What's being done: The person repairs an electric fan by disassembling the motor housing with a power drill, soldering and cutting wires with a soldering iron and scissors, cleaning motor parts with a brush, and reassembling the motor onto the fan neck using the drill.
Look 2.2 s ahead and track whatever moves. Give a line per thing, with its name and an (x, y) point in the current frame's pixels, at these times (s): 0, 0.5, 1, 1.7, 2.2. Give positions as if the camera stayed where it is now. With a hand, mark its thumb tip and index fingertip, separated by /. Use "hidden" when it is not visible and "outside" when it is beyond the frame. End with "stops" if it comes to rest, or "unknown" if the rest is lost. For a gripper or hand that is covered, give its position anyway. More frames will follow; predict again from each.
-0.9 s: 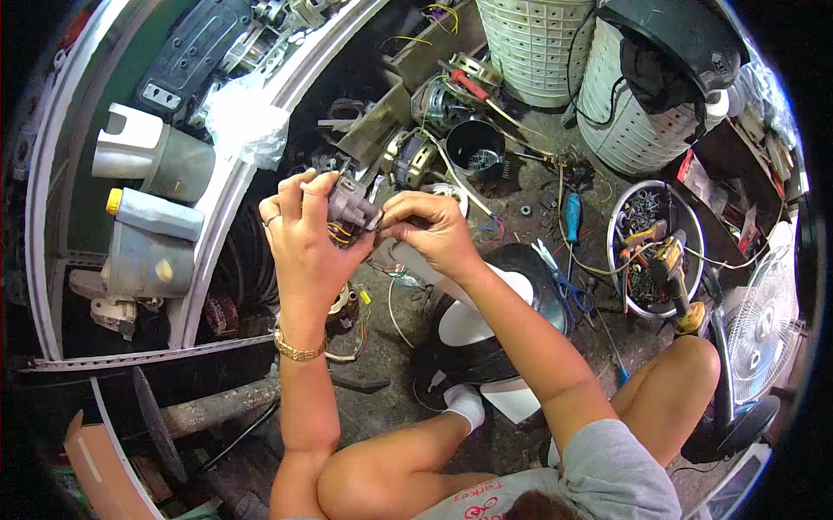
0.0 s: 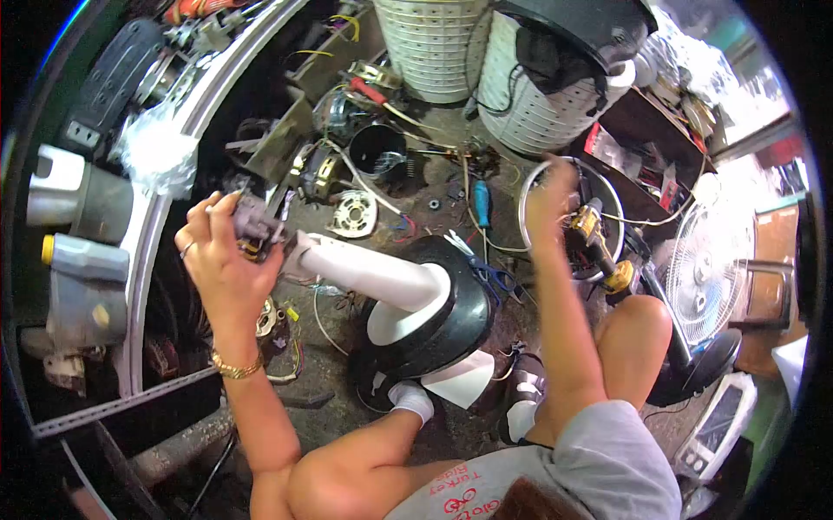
yellow and black cordless drill: (592, 237) (590, 226) (546, 266) (392, 295) (389, 295)
right hand: (531, 189)/(545, 163) (593, 250)/(605, 212) (541, 273)/(522, 261) (397, 316)/(365, 300) (394, 315)/(361, 298)

